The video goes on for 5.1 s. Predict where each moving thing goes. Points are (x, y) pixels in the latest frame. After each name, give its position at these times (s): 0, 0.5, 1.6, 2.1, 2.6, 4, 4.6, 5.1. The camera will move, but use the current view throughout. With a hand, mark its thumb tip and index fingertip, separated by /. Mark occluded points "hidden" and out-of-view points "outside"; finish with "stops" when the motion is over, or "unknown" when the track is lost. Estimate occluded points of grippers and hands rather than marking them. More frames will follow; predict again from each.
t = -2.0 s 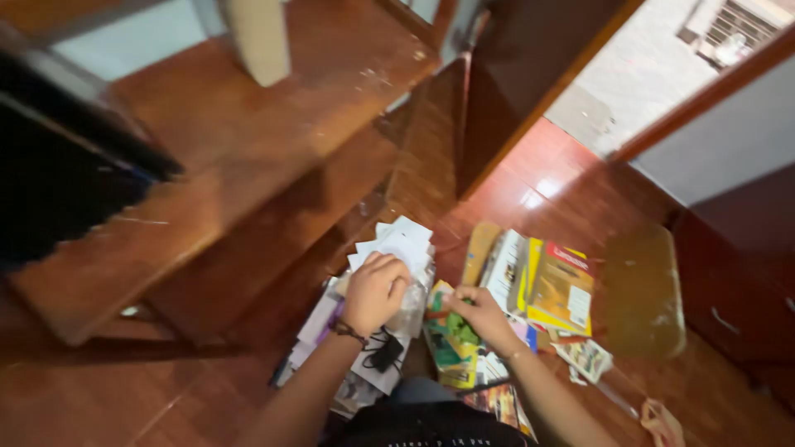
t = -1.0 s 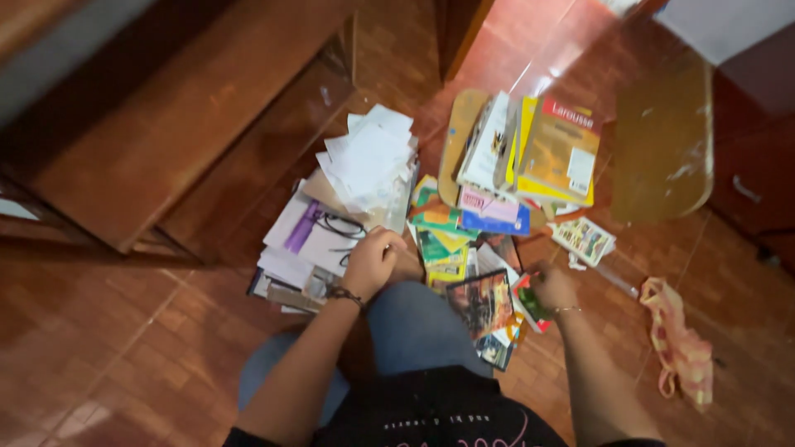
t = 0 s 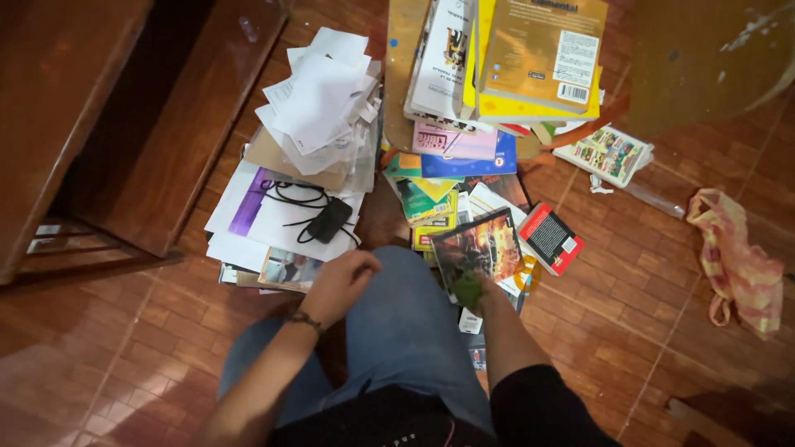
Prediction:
green cleaning cloth: (468, 289) (525, 322) (524, 317) (675, 347) (549, 227) (486, 320) (637, 364) (650, 247)
notebook with fiery truck cover: (478, 252) (493, 271) (406, 276) (403, 280) (394, 321) (375, 290) (388, 245) outside
notebook with blue car cover: hidden hidden (485, 289) (565, 322) (415, 229) (350, 177) (353, 109) outside
notebook with orange samurai cover: hidden hidden hidden hidden hidden hidden (575, 286) (725, 64)
black notebook with robot dog cover: (477, 323) (477, 323) (477, 323) (477, 323) (477, 323) hidden (567, 369) (558, 160)
left hand: (369, 272)/(375, 266) (429, 247)/(432, 249) (365, 266)/(370, 240) (389, 248)/(400, 243) (394, 234)/(400, 210) (340, 228)/(347, 201) (376, 182)/(379, 157) (505, 52)/(476, 17)
right hand: (475, 268)/(469, 275) (504, 293)/(489, 292) (528, 297)/(517, 300) (639, 306)/(626, 287) (557, 182)/(561, 174) (467, 287)/(472, 281) (604, 333)/(600, 309) (681, 185)/(684, 176)

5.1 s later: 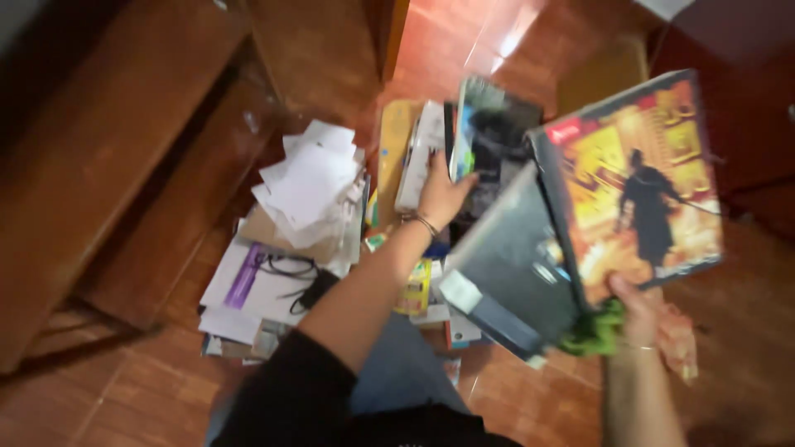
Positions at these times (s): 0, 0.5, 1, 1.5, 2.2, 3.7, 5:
green cleaning cloth: (596, 330) (535, 247) (541, 260) (414, 171) (185, 48) (339, 114) (138, 84)
notebook with blue car cover: (494, 137) (494, 160) (491, 237) (491, 237) (491, 237) (491, 237) hidden
notebook with orange samurai cover: (634, 192) (558, 130) (512, 141) (512, 129) stops
black notebook with robot dog cover: (519, 267) (467, 204) (406, 172) (316, 73) (295, 123) (249, 58) (308, 58)
left hand: (474, 175)/(452, 148) (439, 187)/(437, 172) (371, 155)/(374, 138) (128, 52)/(252, 45) (241, 61)/(282, 12) (257, 63)/(290, 57) (113, 17)/outside
right hand: (614, 280)/(616, 272) (541, 189)/(542, 177) (540, 213)/(545, 229) (395, 90)/(384, 80) (227, 196)/(125, 171) (318, 147)/(331, 109) (166, 152)/outside

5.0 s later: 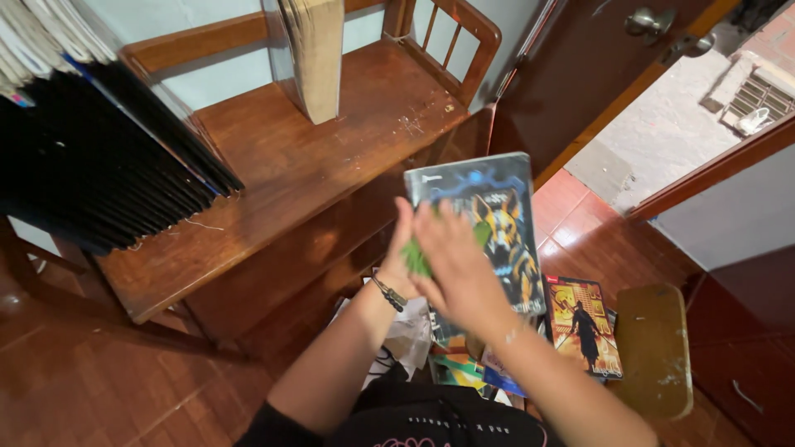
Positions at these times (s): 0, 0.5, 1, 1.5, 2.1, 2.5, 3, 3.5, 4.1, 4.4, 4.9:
green cleaning cloth: (429, 252) (429, 205) (472, 224) (480, 174) (390, 259) (349, 243) (299, 225) (253, 207) hidden hidden hidden
notebook with orange samurai cover: (583, 327) (583, 327) (583, 327) (583, 327) (583, 327) (583, 327) (583, 327) (583, 327) (583, 327) (586, 314) (608, 307)
black notebook with robot dog cover: (476, 246) (480, 262) (451, 233) (452, 251) (353, 142) (240, 103) (190, 144) (185, 130) (178, 114) stops
left hand: (397, 201)/(452, 203) (402, 206)/(453, 196) (411, 212)/(446, 211) (417, 223)/(449, 222) (384, 216)/(364, 174) (305, 184)/(223, 106) (219, 142)/(166, 85) (200, 147)/(153, 80) (406, 226)/(410, 215) (476, 265)/(479, 259) (472, 294)/(477, 283)
right hand: (414, 277)/(426, 215) (430, 223)/(429, 172) (473, 246)/(477, 195) (479, 194)/(493, 146) (371, 275)/(385, 208) (292, 225)/(302, 209) (238, 210)/(213, 170) (254, 220)/(229, 168) (488, 328)/(493, 342) (551, 356)/(588, 353) (583, 355)/(586, 361)

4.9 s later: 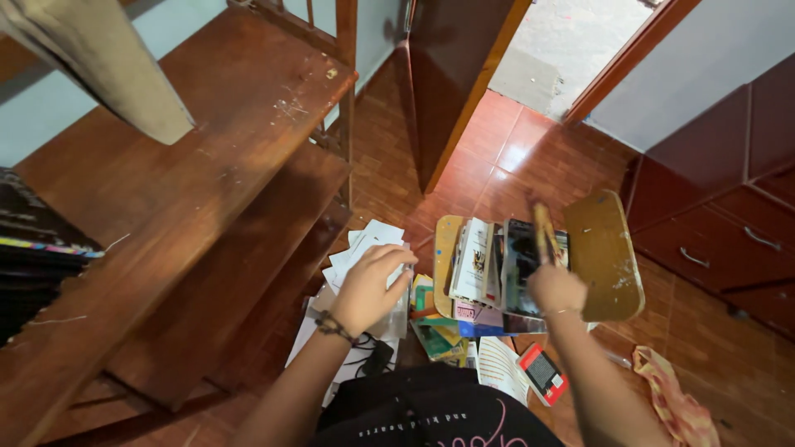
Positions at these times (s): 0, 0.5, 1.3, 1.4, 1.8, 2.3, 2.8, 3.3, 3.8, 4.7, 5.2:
green cleaning cloth: hidden hidden (343, 290) (338, 274) (325, 255) (352, 218) (321, 196) (443, 189) (392, 241) (316, 287) (259, 183)
notebook with orange samurai cover: (544, 236) (366, 200) (372, 256) (380, 260) (369, 244) (362, 255) (353, 262) (330, 236) (311, 193) (294, 234) (290, 267)
left hand: (409, 274)/(411, 261) (420, 232)/(364, 175) (308, 204)/(375, 198) (316, 210)/(359, 216) (290, 210)/(347, 185) (325, 211)/(364, 186) (309, 209)/(342, 173) (278, 210)/(323, 181) (319, 196)/(333, 154) (252, 215)/(298, 184) (260, 227)/(312, 185)
right hand: (536, 280)/(540, 282) (422, 278)/(431, 256) (362, 299)/(317, 277) (365, 274)/(314, 254) (347, 271)/(311, 233) (375, 226)/(342, 183) (349, 211)/(313, 163) (442, 196)/(428, 172) (368, 246)/(361, 204) (344, 287)/(306, 257) (301, 200)/(257, 145)

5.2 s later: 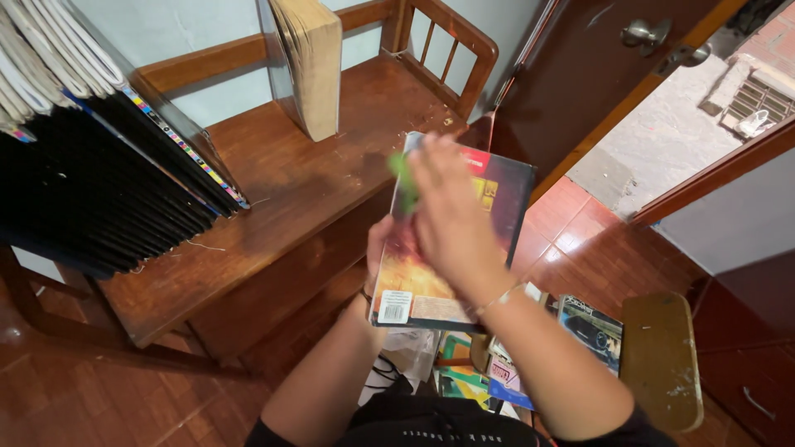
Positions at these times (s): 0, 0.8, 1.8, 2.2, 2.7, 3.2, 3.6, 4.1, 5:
green cleaning cloth: (405, 181) (392, 218) (477, 205) (478, 205) (533, 235) (401, 254) hidden hidden hidden
notebook with orange samurai cover: (450, 233) (446, 214) (445, 242) (448, 216) (465, 237) (364, 123) (216, 163) (208, 176) hidden
left hand: (385, 217)/(435, 198) (377, 199)/(412, 188) (440, 223)/(432, 200) (452, 219)/(456, 208) (420, 228)/(428, 217) (219, 208)/(148, 167) (253, 240)/(164, 190) (234, 229)/(176, 197) (360, 300)/(360, 267)
right hand: (427, 205)/(419, 153) (410, 240)/(400, 189) (479, 209)/(483, 173) (478, 213)/(483, 202) (520, 248)/(535, 239) (379, 220)/(382, 207) (259, 215)/(239, 180) (244, 238)/(207, 194) (474, 365)/(479, 375)

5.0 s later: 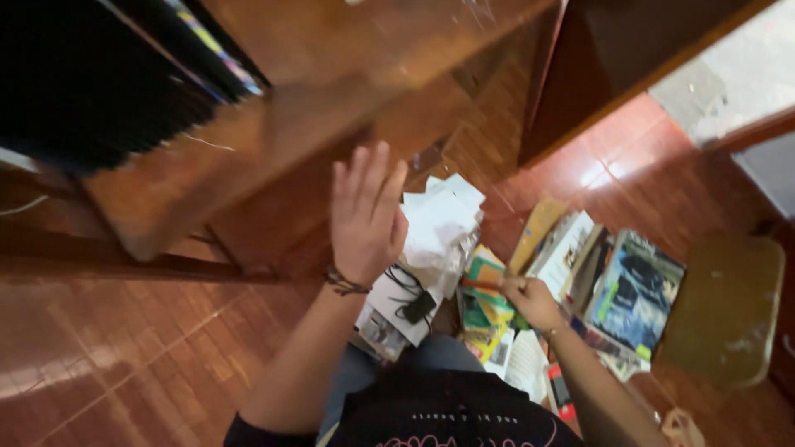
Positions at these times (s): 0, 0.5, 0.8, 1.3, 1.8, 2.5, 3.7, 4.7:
green cleaning cloth: hidden (538, 424) (575, 381) hidden hidden (632, 344) (646, 375) hidden
notebook with blue car cover: (635, 296) (635, 296) (635, 296) (692, 347) (747, 377) outside (644, 435) (643, 432)
left hand: (393, 201)/(397, 162) (455, 278)/(470, 252) (469, 301)/(483, 280) (496, 325)/(508, 316) (534, 352)/(540, 322) (517, 301)/(549, 298) (514, 285)/(559, 282) (519, 288)/(572, 278)
right hand: (502, 283)/(504, 293) (522, 393)/(518, 392) (602, 353)/(580, 355) (598, 318)/(633, 312) (646, 311)/(654, 322) (647, 334)/(638, 308) (566, 334)/(575, 315) (571, 334)/(576, 306)

